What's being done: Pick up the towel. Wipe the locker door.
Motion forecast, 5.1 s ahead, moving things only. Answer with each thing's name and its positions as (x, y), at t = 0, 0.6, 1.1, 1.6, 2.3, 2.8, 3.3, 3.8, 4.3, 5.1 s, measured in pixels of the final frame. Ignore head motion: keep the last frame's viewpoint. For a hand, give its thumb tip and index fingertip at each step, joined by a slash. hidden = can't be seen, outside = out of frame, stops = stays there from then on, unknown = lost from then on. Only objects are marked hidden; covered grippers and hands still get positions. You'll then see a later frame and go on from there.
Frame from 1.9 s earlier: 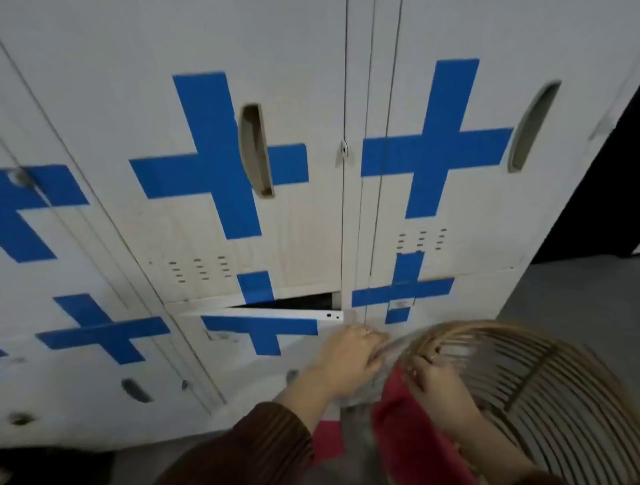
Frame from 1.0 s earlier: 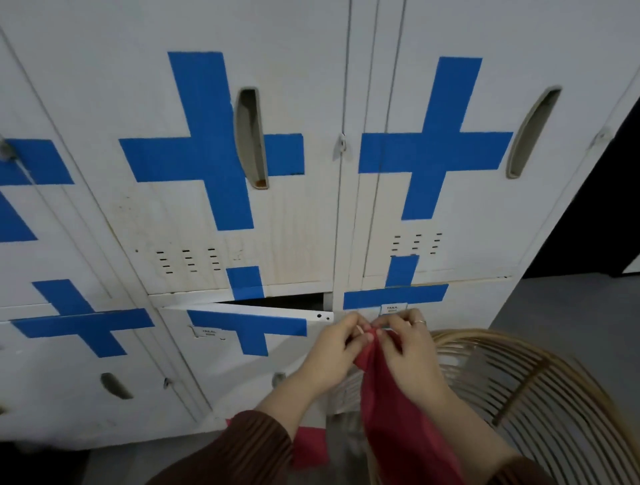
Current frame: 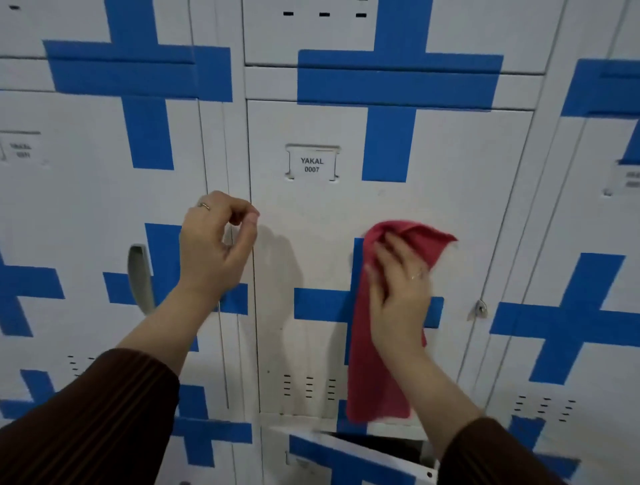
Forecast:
red towel: (374, 320) (383, 297) (362, 270) (326, 270) (280, 286) (276, 308) (295, 299) (280, 302) (282, 305) (327, 321)
left hand: (248, 208)/(251, 212) (245, 181)/(240, 159) (247, 174)/(230, 125) (243, 174)/(225, 123) stops
right hand: (376, 261)/(377, 241) (380, 219)/(398, 180) (359, 185)/(427, 146) (310, 196)/(374, 155) (280, 211)/(343, 176) (257, 252)/(287, 195) (296, 222)/(314, 187) (277, 233)/(313, 185) (274, 241)/(303, 188) (327, 252)/(388, 209)

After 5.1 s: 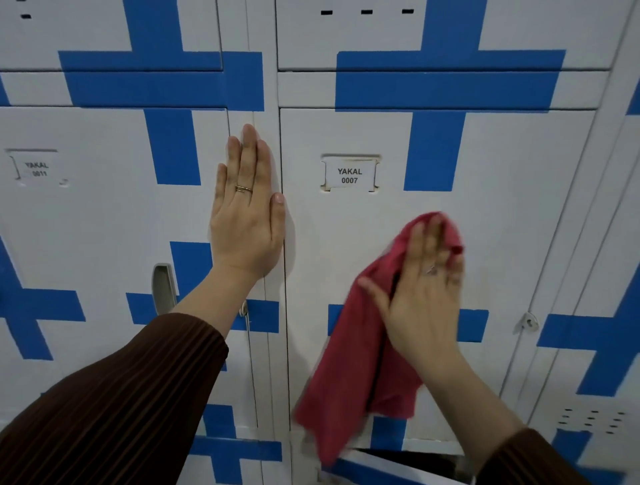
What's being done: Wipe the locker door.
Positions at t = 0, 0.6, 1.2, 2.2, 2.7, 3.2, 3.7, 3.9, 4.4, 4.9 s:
red towel: (370, 342) (418, 310) (410, 318) (457, 359) (456, 382) (454, 370) (457, 348) (454, 380) (465, 355) (458, 369)
left hand: (272, 188)/(251, 135) (269, 193)/(249, 142) (285, 193)/(251, 143) stops
right hand: (365, 268)/(431, 219) (407, 224)/(491, 171) (380, 252)/(428, 183) (462, 282)/(518, 246) (455, 306)/(510, 270) (459, 292)/(515, 260) (464, 262)/(527, 229) (458, 308)/(498, 270) (463, 278)/(504, 236) (458, 298)/(484, 263)

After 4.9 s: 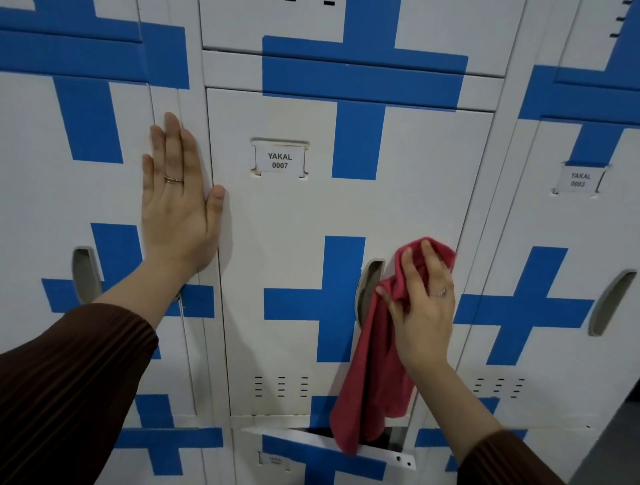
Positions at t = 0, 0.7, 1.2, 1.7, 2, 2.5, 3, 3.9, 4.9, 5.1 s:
red towel: (382, 345) (358, 365) (345, 366) (349, 380) (339, 397) (339, 396) (339, 385) (342, 368) (344, 401) (347, 397)
right hand: (385, 281)/(407, 248) (362, 292)/(371, 276) (360, 279)/(360, 290) (356, 288)/(360, 301) (350, 332)/(358, 336) (346, 327)/(356, 331) (353, 298)/(359, 312) (354, 276)/(357, 296) (360, 352)/(365, 342) (353, 321)/(362, 318)

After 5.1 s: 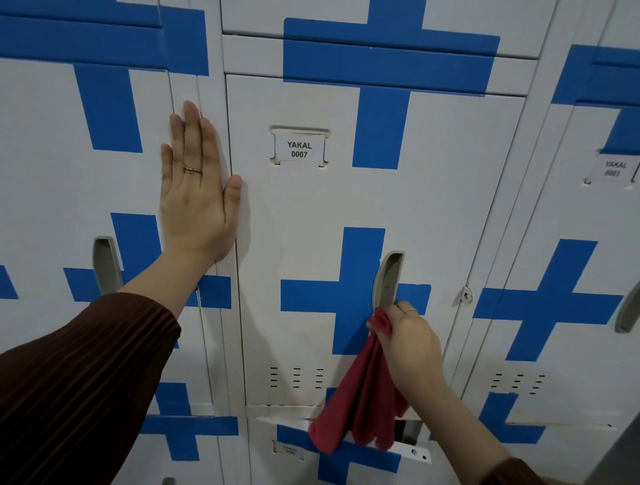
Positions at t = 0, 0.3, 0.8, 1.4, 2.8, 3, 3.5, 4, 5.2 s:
red towel: (364, 390) (361, 393) (363, 391) (367, 369) (361, 373) (362, 388) (369, 354) (365, 390) (398, 343)
right hand: (370, 314)/(379, 311) (371, 343)/(380, 333) (368, 316)/(375, 308) (369, 286)/(378, 277) (364, 315)/(386, 307) (363, 342)/(378, 331) (379, 264)/(383, 265) (379, 310)/(377, 304) (419, 262)/(427, 238)

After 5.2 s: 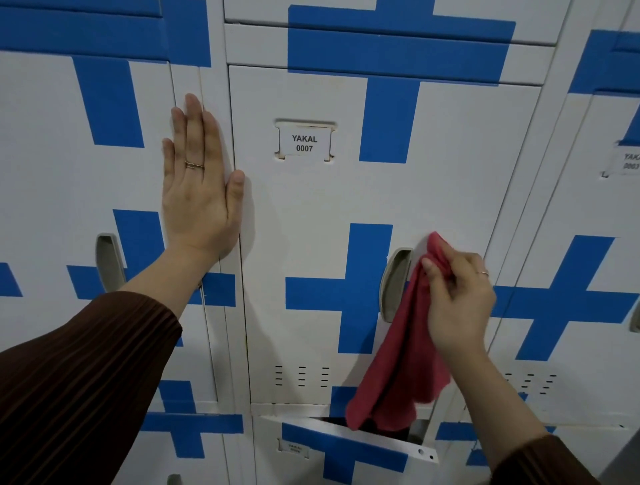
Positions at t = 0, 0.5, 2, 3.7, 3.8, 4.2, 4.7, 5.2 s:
red towel: (406, 342) (396, 341) (377, 392) hidden (379, 390) (384, 384) (389, 383) (391, 382)
right hand: (428, 259)/(436, 235) (412, 262)/(414, 245) (404, 361)/(396, 331) unknown

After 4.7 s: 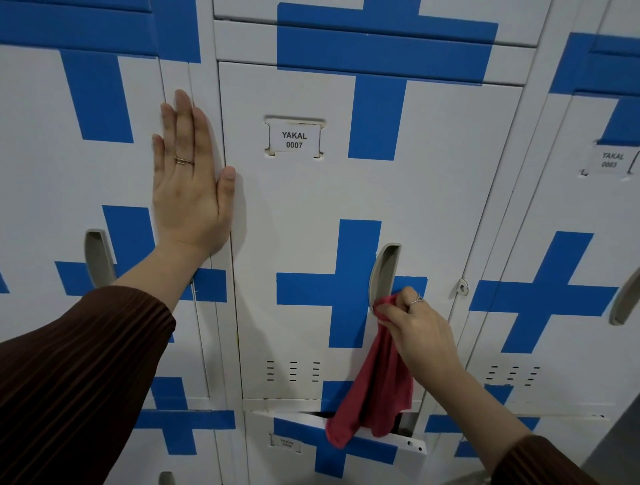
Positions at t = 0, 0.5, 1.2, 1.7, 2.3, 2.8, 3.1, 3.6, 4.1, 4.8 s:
red towel: (378, 376) (380, 374) (378, 372) (379, 347) (387, 338) (386, 327) (389, 330) (394, 331) (381, 346) (371, 348)
right hand: (379, 317)/(381, 313) (383, 318)/(380, 313) (393, 314)/(395, 296) (396, 276)/(407, 257) (402, 260)/(402, 250) (407, 245)/(401, 231) (412, 247)/(403, 233) (411, 247)/(409, 235) (395, 264)/(397, 256) (377, 265)/(370, 255)

